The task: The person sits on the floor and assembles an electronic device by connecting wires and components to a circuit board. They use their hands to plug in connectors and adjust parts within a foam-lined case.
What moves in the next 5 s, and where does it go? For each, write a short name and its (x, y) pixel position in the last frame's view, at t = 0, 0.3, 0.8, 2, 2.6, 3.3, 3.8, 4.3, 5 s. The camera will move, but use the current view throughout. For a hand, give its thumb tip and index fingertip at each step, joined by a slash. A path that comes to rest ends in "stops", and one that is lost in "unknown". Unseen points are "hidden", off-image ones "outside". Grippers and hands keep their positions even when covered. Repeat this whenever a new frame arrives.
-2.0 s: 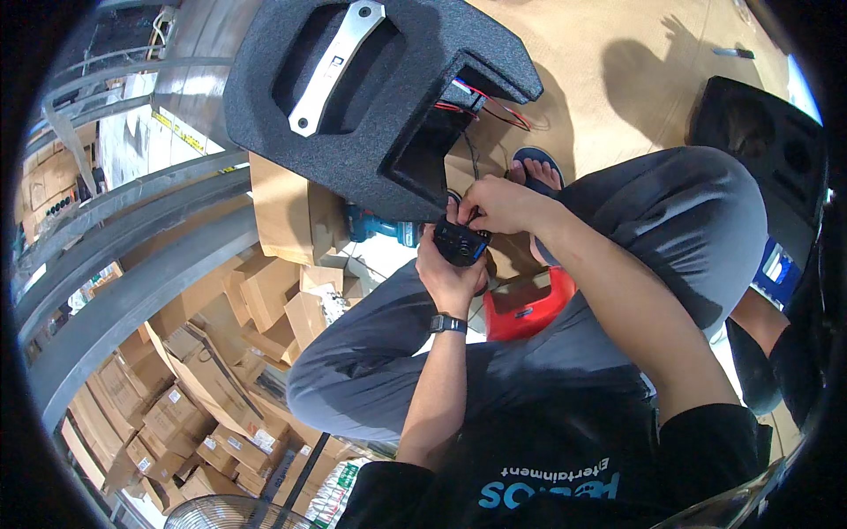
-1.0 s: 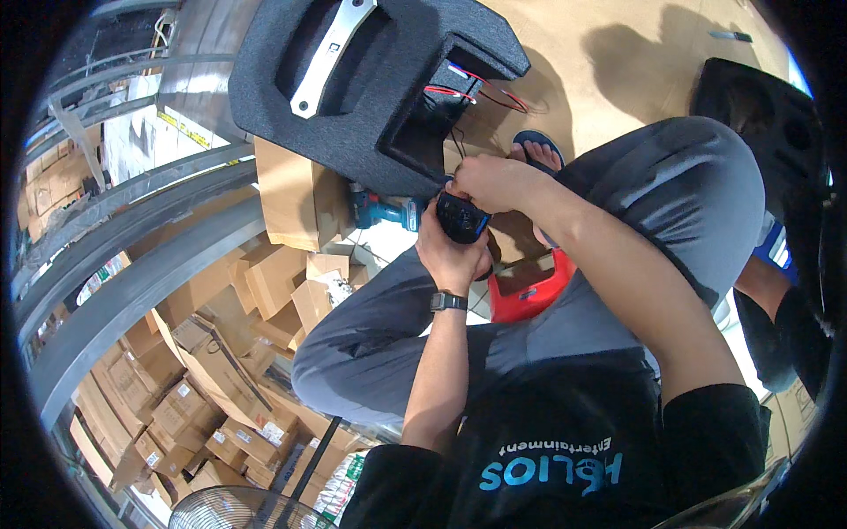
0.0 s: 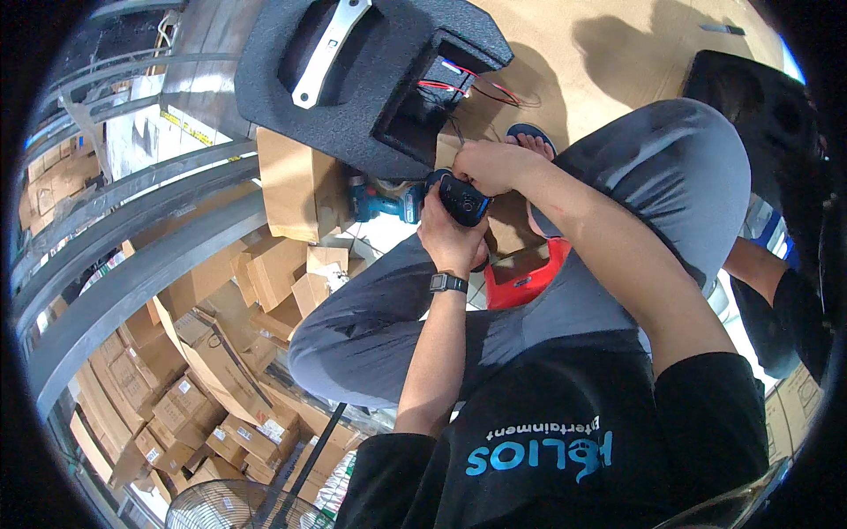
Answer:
black amplifier panel with circuit board: (463, 201) (474, 202) (482, 191) (427, 188) (441, 184) stops
thin black cable with white connector: (459, 134) (471, 129) (501, 117) (557, 125) hidden hidden hidden hidden hidden
left hand: (485, 214)/(438, 185) (496, 213)/(445, 182) (524, 197)/(480, 174) (547, 181)/(537, 173) (557, 194)/(550, 189) (557, 200)/(544, 187) (559, 198)/(548, 192) (557, 196)/(554, 194) (554, 194)/(545, 190)
right hand: (477, 186)/(469, 186) (493, 176)/(481, 179) (520, 167)/(509, 163) (578, 157)/(566, 158) (569, 158)/(559, 159) (576, 166)/(573, 166) (582, 167)/(574, 169) (584, 165)/(586, 161) (582, 170)/(573, 169)

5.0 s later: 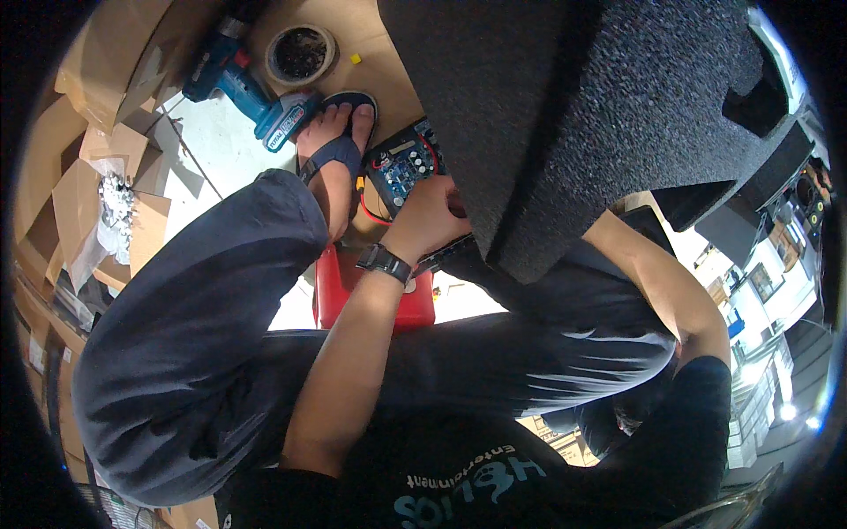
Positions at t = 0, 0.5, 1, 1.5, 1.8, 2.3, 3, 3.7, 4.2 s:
thin black cable with white connector: hidden hidden (564, 202) (571, 161) (571, 149) (578, 147) (566, 148) hidden hidden
left hand: (468, 221)/(457, 206) (480, 218)/(469, 200) (485, 207)/(479, 183) (506, 208)/(513, 189) (507, 202)/(516, 180) (494, 186)/(503, 172) (466, 183)/(470, 169) (464, 212)/(456, 185) (474, 215)/(461, 192)
right hand: (509, 217)/(503, 211) (520, 211)/(510, 202) (537, 198)/(532, 188) (534, 206)/(531, 196) (531, 204)/(535, 195) (526, 197)/(533, 186) (526, 194)/(529, 189) (522, 212)/(513, 204) (522, 216)/(504, 206)

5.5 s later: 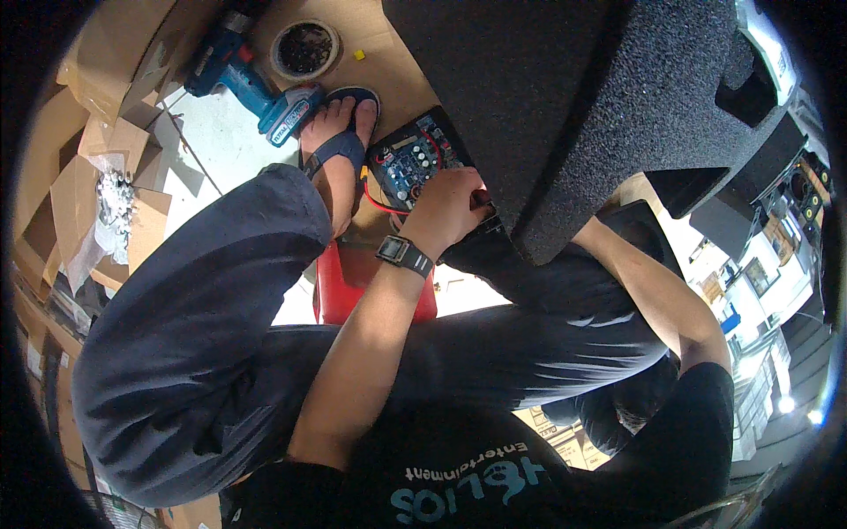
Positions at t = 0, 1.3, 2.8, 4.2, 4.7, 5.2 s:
left hand: (487, 209)/(480, 195) (489, 211)/(483, 195) (456, 205)/(448, 193) (483, 207)/(477, 190) stops

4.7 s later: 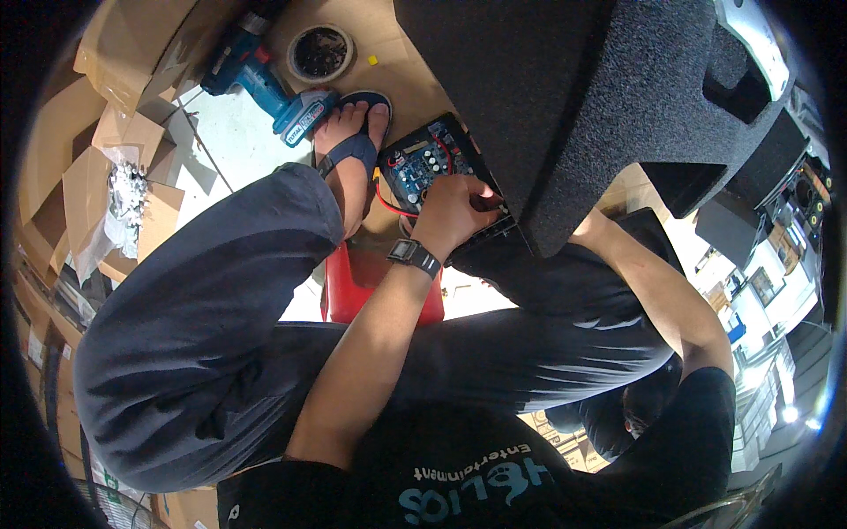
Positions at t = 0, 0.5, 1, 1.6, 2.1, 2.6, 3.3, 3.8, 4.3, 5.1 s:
left hand: (493, 211)/(491, 195) (497, 213)/(491, 198) (494, 213)/(486, 199) (488, 221)/(480, 210) (489, 214)/(482, 204) (485, 215)/(475, 203) (491, 214)/(485, 204) (491, 215)/(484, 205) (489, 206)/(481, 189) (587, 275)/(631, 252)
right hand: (530, 216)/(516, 206) (527, 214)/(515, 203) (519, 213)/(505, 201) (526, 222)/(520, 209) (527, 214)/(518, 202) (524, 212)/(514, 201) (522, 212)/(518, 204) (527, 213)/(516, 203) (530, 208)/(528, 201) (610, 261)/(593, 235)

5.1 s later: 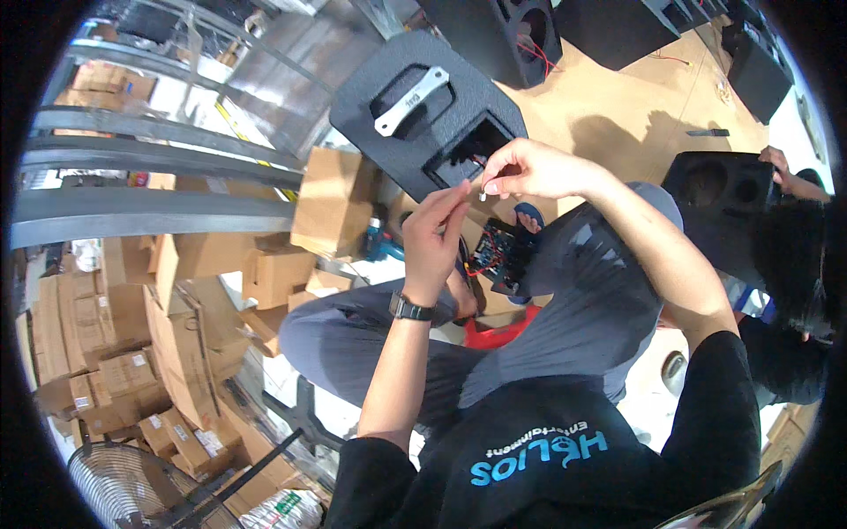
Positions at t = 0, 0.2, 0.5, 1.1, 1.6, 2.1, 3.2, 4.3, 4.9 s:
black amplifier panel with circuit board: (503, 253) (503, 253) (503, 253) (503, 253) (508, 243) (502, 241) (413, 277) (459, 310) (478, 317)
thin black cable with white connector: (478, 179) (470, 177) (458, 174) (435, 167) (474, 162) (465, 157) (441, 173) (430, 190) (455, 166)
left hand: (462, 204)/(464, 182) (463, 193)/(467, 172) (450, 185)/(449, 170) (431, 169)/(430, 168) (514, 263)/(484, 230) (512, 263)/(482, 221) (402, 327)/(371, 228) (393, 291)/(433, 220) (420, 315)/(436, 238)
right hand: (485, 194)/(484, 195) (468, 183)/(470, 186) (459, 177)/(455, 182) (449, 173)/(448, 174) (481, 166)/(486, 166) (469, 155)/(466, 161) (442, 165)/(465, 171) (437, 185)/(431, 180) (449, 230)/(446, 222)

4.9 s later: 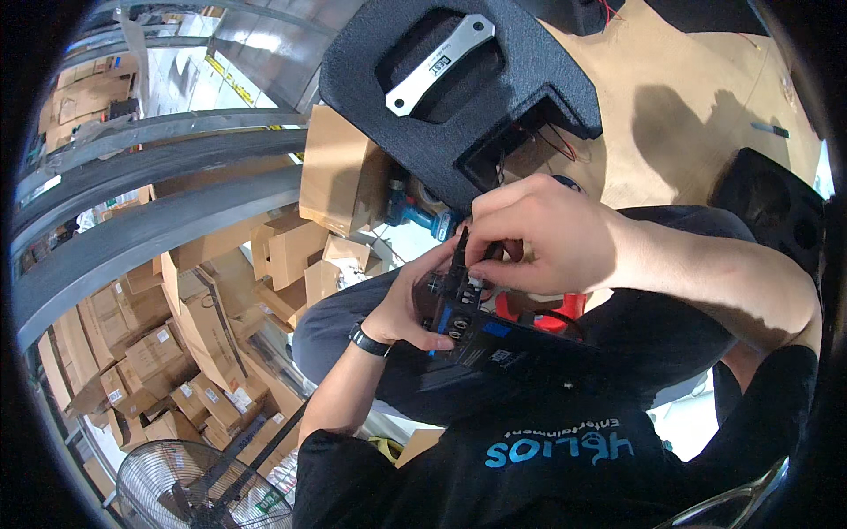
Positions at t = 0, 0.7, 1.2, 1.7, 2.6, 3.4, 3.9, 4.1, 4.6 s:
black amplifier panel with circuit board: (510, 337) (506, 347) (500, 351) (498, 353) stops
thin black cable with white connector: (500, 176) (498, 187) (497, 185) (498, 192) stops
left hand: (446, 348)/(467, 238) (445, 359)/(471, 246) (441, 360)/(471, 251) (443, 363)/(478, 256) stops
right hand: (487, 272)/(484, 258) (492, 283)/(491, 269) (490, 282)/(494, 268) (496, 290)/(498, 278) (500, 293)/(490, 284) (500, 292)/(487, 292) (500, 294)/(481, 295) (501, 294)/(478, 294) (505, 290)/(491, 293)

